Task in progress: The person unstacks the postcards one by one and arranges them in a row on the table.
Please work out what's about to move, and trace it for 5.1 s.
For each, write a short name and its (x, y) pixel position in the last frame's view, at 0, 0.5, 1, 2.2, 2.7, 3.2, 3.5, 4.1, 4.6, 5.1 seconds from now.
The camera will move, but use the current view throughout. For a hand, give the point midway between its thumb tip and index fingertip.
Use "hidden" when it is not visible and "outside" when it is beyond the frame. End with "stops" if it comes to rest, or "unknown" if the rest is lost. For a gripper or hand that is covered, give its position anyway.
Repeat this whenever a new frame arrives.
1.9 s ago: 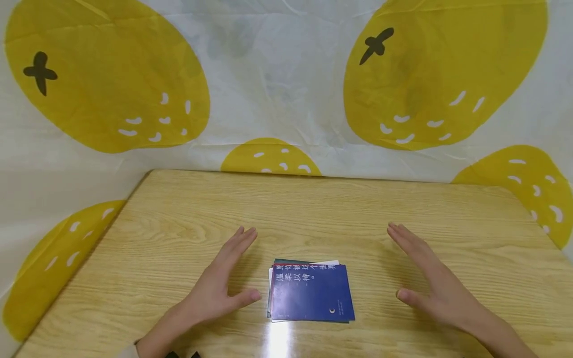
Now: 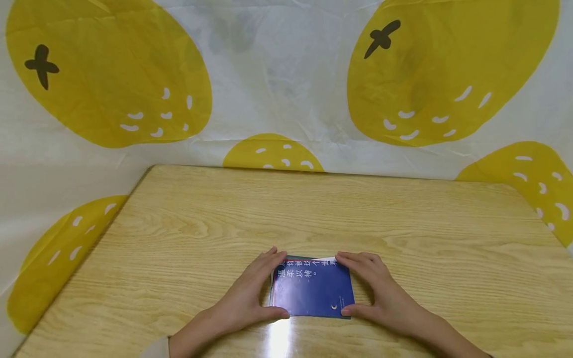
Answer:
blue postcard: (312, 287) (313, 286) (315, 289) (314, 275) (303, 265) (283, 244) (269, 234) (243, 222) (225, 213) (219, 208)
left hand: (293, 285) (292, 288) (293, 291) (286, 276) (274, 263) (255, 244) (243, 235) (220, 224) (207, 216) (202, 209)
right hand: (344, 286) (345, 292) (347, 297) (349, 282) (343, 271) (322, 251) (307, 239) (276, 225) (255, 213) (246, 208)

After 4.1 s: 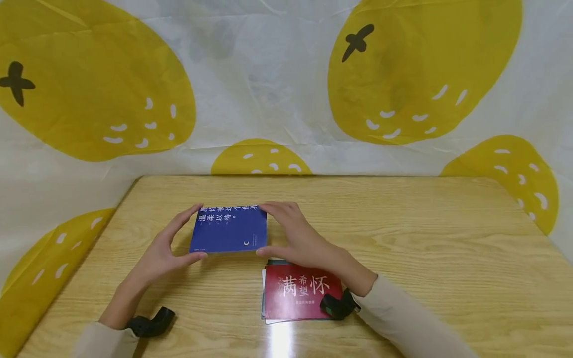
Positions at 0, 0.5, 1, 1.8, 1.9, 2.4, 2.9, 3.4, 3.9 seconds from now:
blue postcard: (230, 229) (213, 220) (207, 215) stops
left hand: (208, 231) (195, 224) (190, 217) stops
right hand: (263, 230) (242, 219) (235, 214) (233, 214) (233, 213) (231, 213) (232, 214) (232, 213) (234, 209)

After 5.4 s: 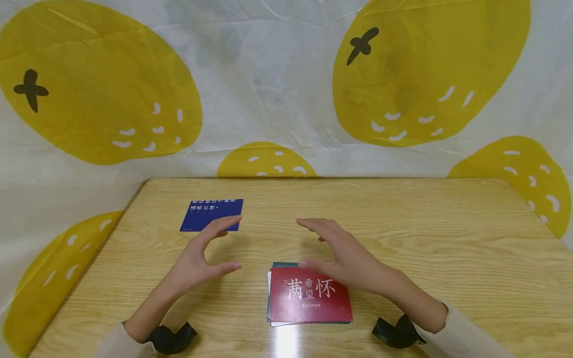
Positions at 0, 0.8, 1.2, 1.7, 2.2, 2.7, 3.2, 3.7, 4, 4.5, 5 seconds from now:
red postcard: (310, 293) (310, 293) (308, 293) (308, 292) (308, 293) (309, 292) (309, 291) (309, 291) (308, 290) (308, 289) (304, 279)
left hand: (245, 242) (276, 287) (284, 296) (283, 296) (282, 294) (282, 294) (282, 294) (285, 297) (284, 295) (281, 285) (277, 275)
right hand: (303, 244) (331, 284) (337, 296) (337, 298) (339, 297) (340, 296) (339, 296) (339, 296) (339, 295) (343, 296) (341, 286)

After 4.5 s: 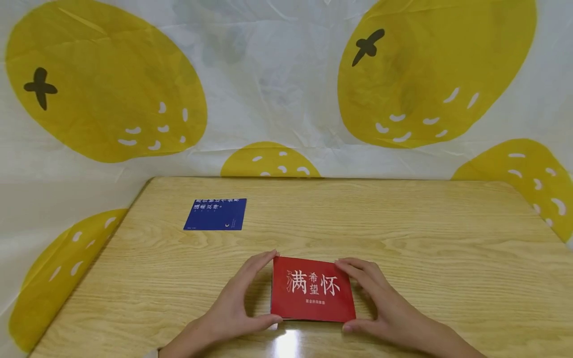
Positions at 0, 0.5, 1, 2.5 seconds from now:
red postcard: (312, 288) (309, 279) (305, 253) (285, 212)
left hand: (285, 285) (281, 274) (278, 254) (265, 213)
right hand: (346, 296) (344, 287) (337, 262) (310, 215)

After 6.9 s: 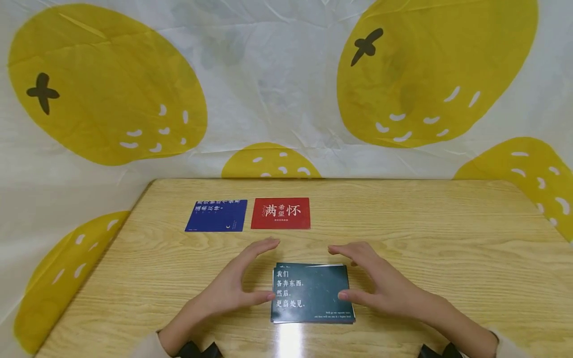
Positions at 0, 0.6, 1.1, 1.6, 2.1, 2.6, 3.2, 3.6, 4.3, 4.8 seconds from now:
dark green postcard: (311, 293) (312, 294) (311, 294) (312, 294) (314, 298) (315, 297) (320, 284) (324, 271) (332, 249) (341, 235)
left hand: (283, 270) (288, 293) (288, 297) (289, 297) (290, 299) (292, 301) (294, 286) (300, 273) (311, 251) (319, 236)
right hand: (340, 272) (349, 295) (347, 299) (346, 298) (347, 300) (348, 299) (357, 290) (363, 279) (368, 257) (374, 244)

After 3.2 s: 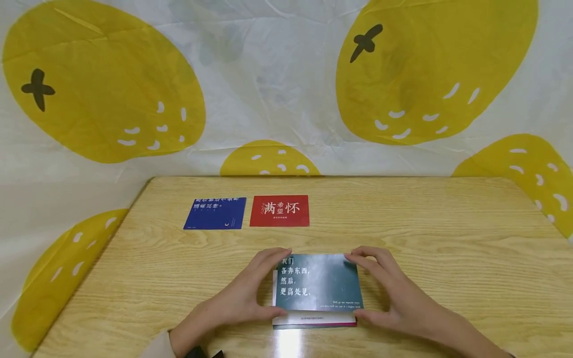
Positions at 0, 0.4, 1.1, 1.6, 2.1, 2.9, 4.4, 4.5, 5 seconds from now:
dark green postcard: (319, 281) (323, 269) (331, 246) (340, 233) (342, 221) (347, 210) stops
left hand: (293, 284) (299, 271) (310, 248) (318, 234) (323, 223) (330, 211) stops
right hand: (356, 287) (362, 276) (367, 255) (373, 242) (377, 229) (380, 216) (377, 211) stops

